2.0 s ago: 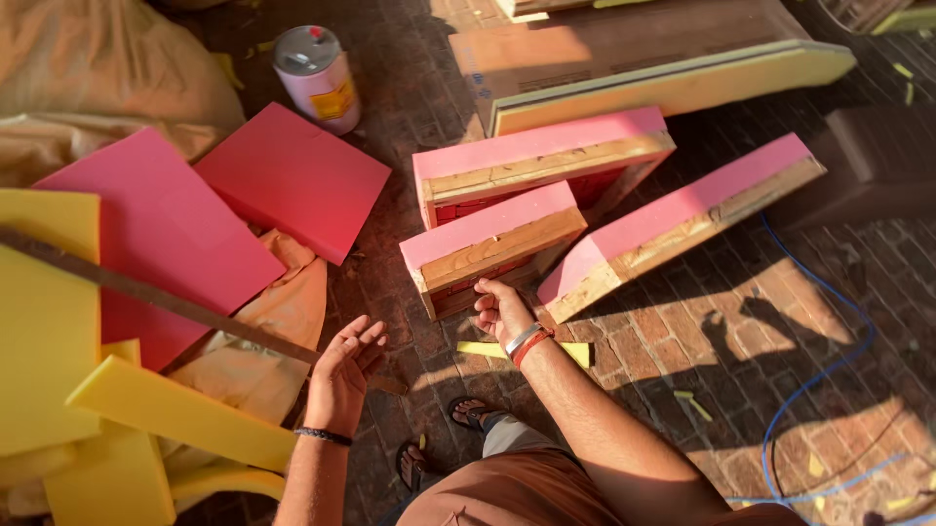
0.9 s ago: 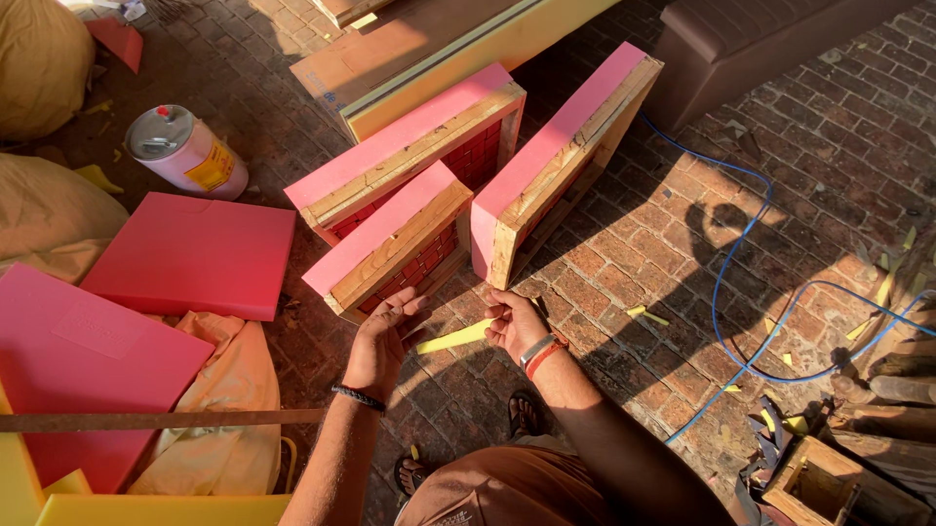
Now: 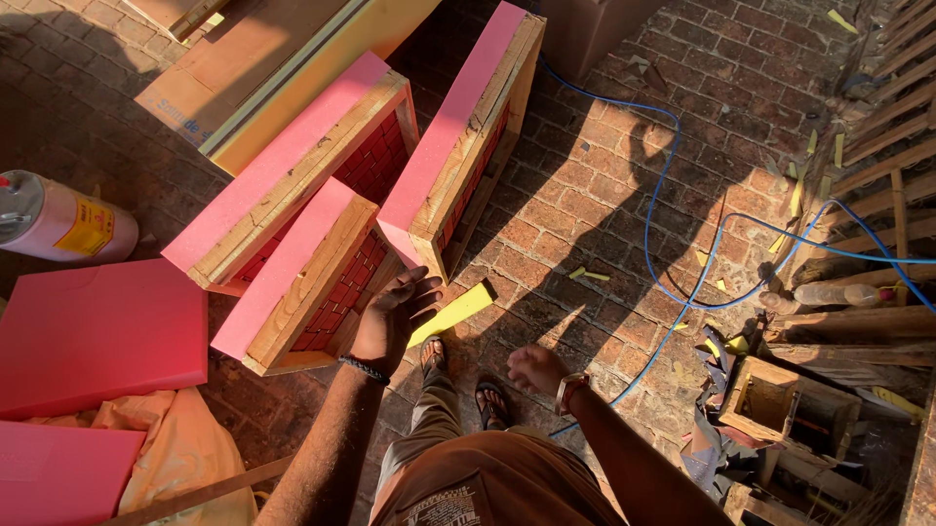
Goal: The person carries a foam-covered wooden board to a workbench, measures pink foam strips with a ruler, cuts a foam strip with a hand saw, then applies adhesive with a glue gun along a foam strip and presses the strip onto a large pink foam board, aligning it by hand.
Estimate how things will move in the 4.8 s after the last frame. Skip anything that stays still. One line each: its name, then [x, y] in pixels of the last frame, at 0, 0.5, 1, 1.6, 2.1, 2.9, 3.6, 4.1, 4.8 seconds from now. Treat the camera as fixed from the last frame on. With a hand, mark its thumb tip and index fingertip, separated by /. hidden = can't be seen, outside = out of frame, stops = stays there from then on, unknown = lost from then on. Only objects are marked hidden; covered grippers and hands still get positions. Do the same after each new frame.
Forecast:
left hand: [408, 287]/[426, 270] [410, 217]/[433, 211] [523, 261]/[534, 247] [582, 246]/[583, 240] [463, 243]/[463, 236] [637, 356]/[635, 352] [847, 269]/[838, 287] outside outside
right hand: [510, 364]/[510, 363] [469, 237]/[465, 233] [655, 306]/[629, 324] [682, 283]/[672, 307] [494, 216]/[474, 250] [661, 359]/[623, 363] outside/[913, 337] outside outside

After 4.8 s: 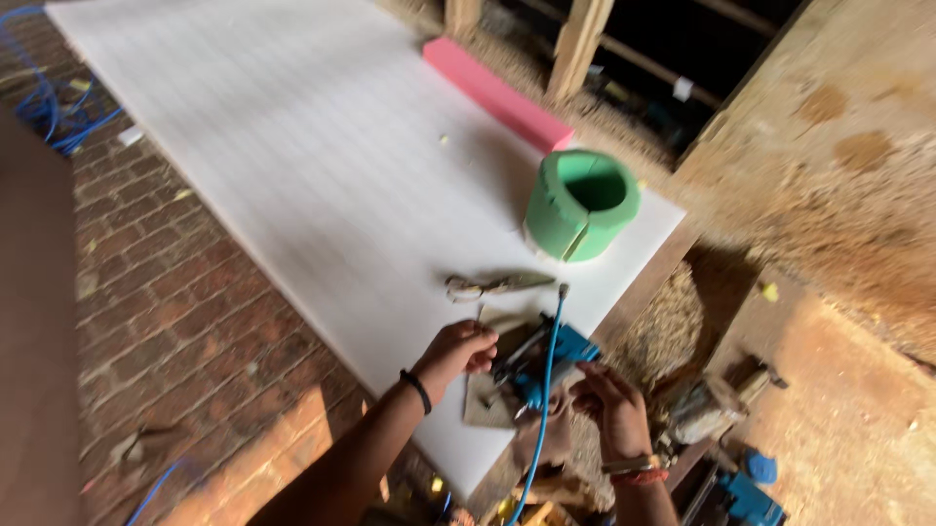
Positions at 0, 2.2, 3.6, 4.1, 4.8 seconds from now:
long thin pink foam strip: [497, 95] [497, 95] [483, 113] [503, 148] outside
thick pink foam block: hidden [826, 38] [715, 269] [729, 389] outside
left hand: [492, 335]/[490, 343] [609, 243]/[612, 221] [522, 183]/[542, 152] [488, 278]/[479, 254] outside
right hand: [593, 372]/[579, 368] [751, 138]/[867, 101] [710, 397]/[724, 405] outside outside

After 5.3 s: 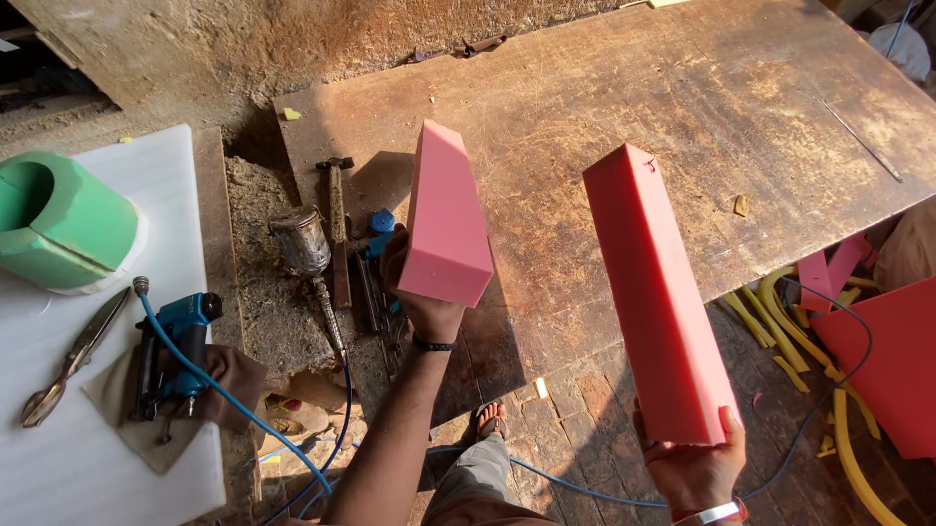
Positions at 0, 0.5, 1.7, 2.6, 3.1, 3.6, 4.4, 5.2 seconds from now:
long thin pink foam strip: [446, 212] [475, 215] [455, 217] [461, 222] [465, 229] stops
thick pink foam block: [658, 295] [605, 194] [566, 184] [566, 184] [566, 184] [566, 184] [566, 184] [575, 196]
small blue tape measure: [382, 222] [382, 222] [382, 222] [381, 220] [488, 276] [455, 309] [462, 311] [516, 291]
left hand: [468, 260]/[435, 241] [482, 331]/[469, 300] [471, 354]/[468, 332] [390, 233]/[376, 224] [495, 272]/[480, 255] [453, 317]/[455, 320] [453, 318]/[459, 323] [510, 277]/[503, 290]
right hand: [728, 407]/[681, 383] [657, 259]/[609, 266] [514, 310]/[514, 288] [488, 304]/[490, 287] [503, 289]/[497, 295] [510, 297]/[516, 302] [506, 308]/[513, 309] [602, 249]/[594, 245]

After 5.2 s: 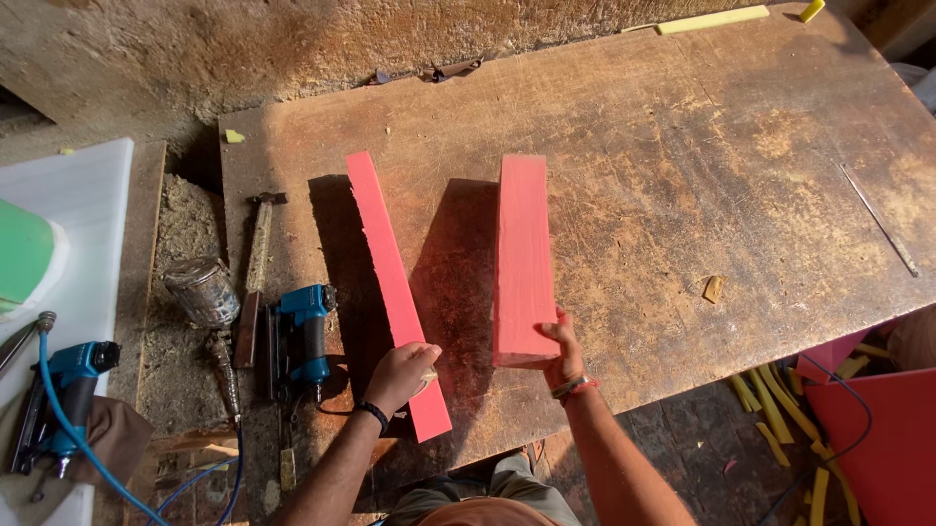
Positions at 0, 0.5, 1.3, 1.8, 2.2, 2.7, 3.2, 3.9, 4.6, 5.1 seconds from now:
thick pink foam block: [524, 260] [530, 287] [525, 281] [563, 283] [561, 278] [552, 282] [559, 276] stops
small blue tape measure: [424, 378] [500, 381] [516, 385] [538, 375] [556, 366] [580, 355] [747, 332] [655, 340] [575, 392] [595, 350]
hand saw blade: [877, 218] [877, 218] [877, 218] [877, 218] [877, 218] [877, 218] [877, 218] [822, 236] [676, 321] [647, 285]
left hand: [435, 348]/[432, 356] [507, 362]/[488, 344] [527, 372]/[507, 344] [537, 362]/[518, 322] [579, 392]/[577, 338] [579, 339]/[569, 329] [693, 321]/[691, 318] [612, 332]/[607, 324] [566, 373]/[560, 368] [588, 351]/[572, 338]
right hand: [544, 325]/[544, 311] [587, 351]/[579, 350] [541, 357]/[560, 342] [600, 339]/[604, 333] [580, 369]/[587, 335] [627, 338]/[622, 328] [858, 287]/[872, 279] [794, 279]/[794, 269] [637, 366]/[633, 364] [615, 340]/[613, 348]

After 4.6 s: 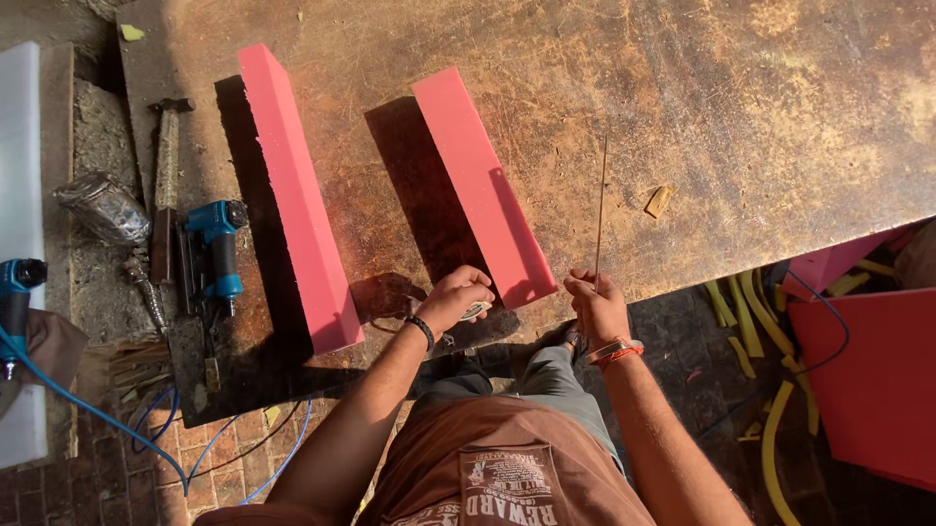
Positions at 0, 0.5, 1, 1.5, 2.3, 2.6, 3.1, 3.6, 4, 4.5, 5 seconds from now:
small blue tape measure: [474, 308] [498, 265] [476, 264] [480, 255] [490, 254] [493, 253] [493, 253] [493, 254] [494, 252] [462, 156] [437, 134]
hand saw blade: [600, 234] [561, 192] [533, 175] [577, 216] [540, 292] [529, 302] [529, 301] [530, 302] [530, 302] [553, 266] [512, 190]
left hand: [485, 288]/[485, 283] [511, 266]/[498, 252] [474, 259]/[478, 261] [475, 254]/[480, 257] [487, 257]/[483, 252] [490, 256]/[481, 246] [496, 257]/[482, 247] [491, 251]/[481, 247] [492, 249]/[484, 252] [462, 156]/[456, 160] [436, 133]/[434, 130]
right hand: [568, 281]/[567, 279] [540, 254]/[540, 263] [522, 237]/[541, 234] [576, 257]/[579, 253] [561, 348]/[564, 318] [557, 352]/[556, 322] [557, 354]/[557, 325] [556, 353]/[556, 327] [561, 359]/[562, 334] [559, 307]/[564, 277] [519, 232]/[522, 203]

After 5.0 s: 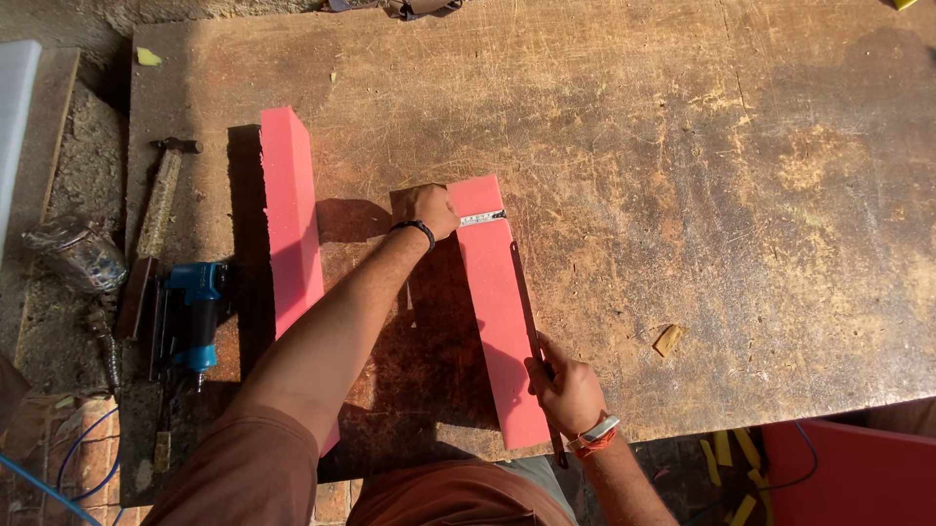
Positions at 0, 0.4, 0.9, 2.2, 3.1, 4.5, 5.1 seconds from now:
long thin pink foam strip: [295, 256] [295, 256] [295, 256] [284, 263] [274, 297] hidden hidden
small blue tape measure: [455, 222] [458, 225] [460, 225] [382, 310] [382, 310] hidden hidden
hand saw blade: [531, 329] [501, 299] [498, 300] [472, 260] [454, 344] outside outside
left hand: [454, 221]/[452, 216] [454, 226]/[454, 222] [458, 225]/[455, 224] [323, 266]/[322, 257] [302, 362]/[292, 349] outside outside
right hand: [527, 358]/[534, 325] [507, 327]/[510, 289] [506, 329]/[505, 293] [458, 323]/[455, 315] [454, 404]/[459, 390] outside outside

